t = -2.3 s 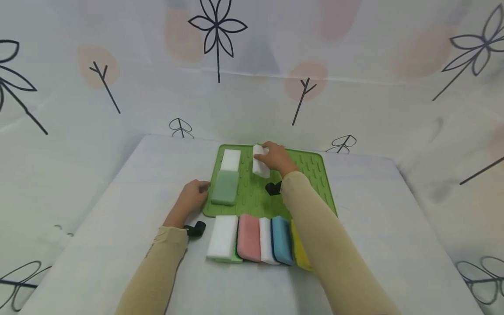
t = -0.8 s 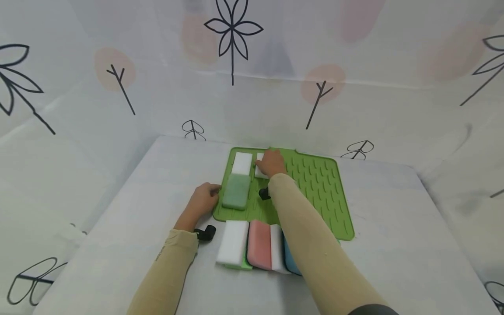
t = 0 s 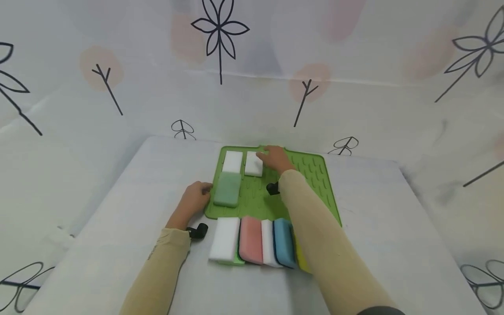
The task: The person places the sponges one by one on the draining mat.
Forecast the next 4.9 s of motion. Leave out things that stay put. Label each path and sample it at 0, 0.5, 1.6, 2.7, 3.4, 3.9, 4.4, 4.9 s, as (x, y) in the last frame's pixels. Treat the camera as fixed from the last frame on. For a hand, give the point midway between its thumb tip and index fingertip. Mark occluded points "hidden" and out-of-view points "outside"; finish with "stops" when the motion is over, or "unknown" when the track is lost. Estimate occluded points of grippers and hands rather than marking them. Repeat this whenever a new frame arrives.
green and yellow sponge: hidden (326, 259) (326, 259) (326, 259) (327, 256) (327, 256) (327, 253) (327, 242)
right hand: (268, 151) (274, 152) (297, 177) (322, 219) (325, 234) (325, 235) (326, 233) (327, 222)

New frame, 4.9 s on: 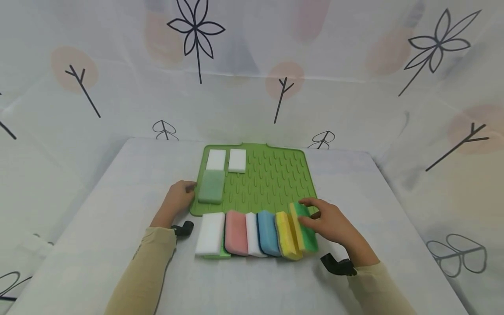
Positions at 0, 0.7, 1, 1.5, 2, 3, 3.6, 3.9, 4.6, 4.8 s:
green and yellow sponge: (304, 227) (295, 212) (289, 203) (275, 196) (263, 189) (245, 185) (241, 186) stops
right hand: (306, 211) (297, 195) (290, 188) (274, 182) (262, 175) (244, 171) (242, 172) (241, 173) (238, 175) (238, 176)

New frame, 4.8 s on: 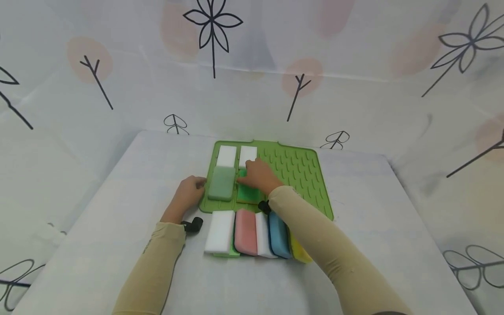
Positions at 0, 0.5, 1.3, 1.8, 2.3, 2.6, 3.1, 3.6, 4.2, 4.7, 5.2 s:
yellow sponge: (298, 247) (298, 247) (298, 247) (298, 247) (298, 247) (298, 247) (298, 247) (304, 239) (304, 238) (304, 237) (304, 233)
right hand: (248, 174) (251, 176) (268, 179) (279, 188) (290, 202) (296, 209) (301, 218) (302, 222) (303, 222) (304, 221) (304, 218)

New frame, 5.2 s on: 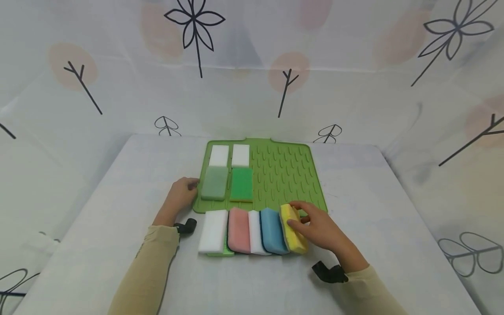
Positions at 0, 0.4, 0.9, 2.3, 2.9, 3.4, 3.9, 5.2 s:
yellow sponge: (294, 229) (291, 222) (288, 208) (275, 174) (268, 165) (267, 160) (265, 158) (262, 157)
right hand: (295, 214) (293, 206) (290, 193) (277, 160) (270, 152) (270, 147) (268, 146) (264, 148)

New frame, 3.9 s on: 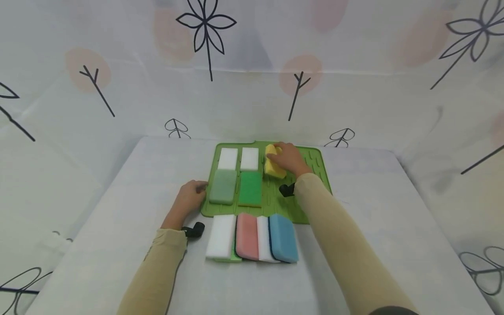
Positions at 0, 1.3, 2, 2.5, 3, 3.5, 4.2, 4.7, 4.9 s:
right hand: (278, 149) (274, 151) (275, 151) (277, 158) (278, 169) (282, 182) (286, 199) (284, 211) (283, 215)

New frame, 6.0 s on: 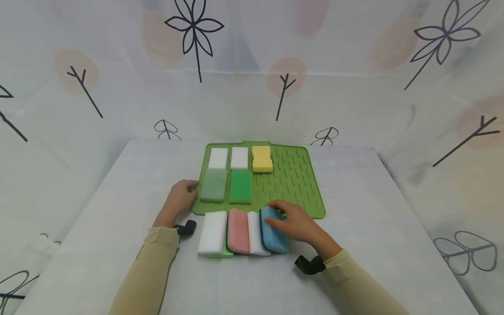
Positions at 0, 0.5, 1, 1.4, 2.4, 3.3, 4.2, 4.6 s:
blue sponge: (274, 230) (275, 223) (274, 213) (274, 206) (270, 192) (267, 188) stops
right hand: (272, 214) (274, 207) (274, 198) (274, 189) (269, 177) (265, 175) stops

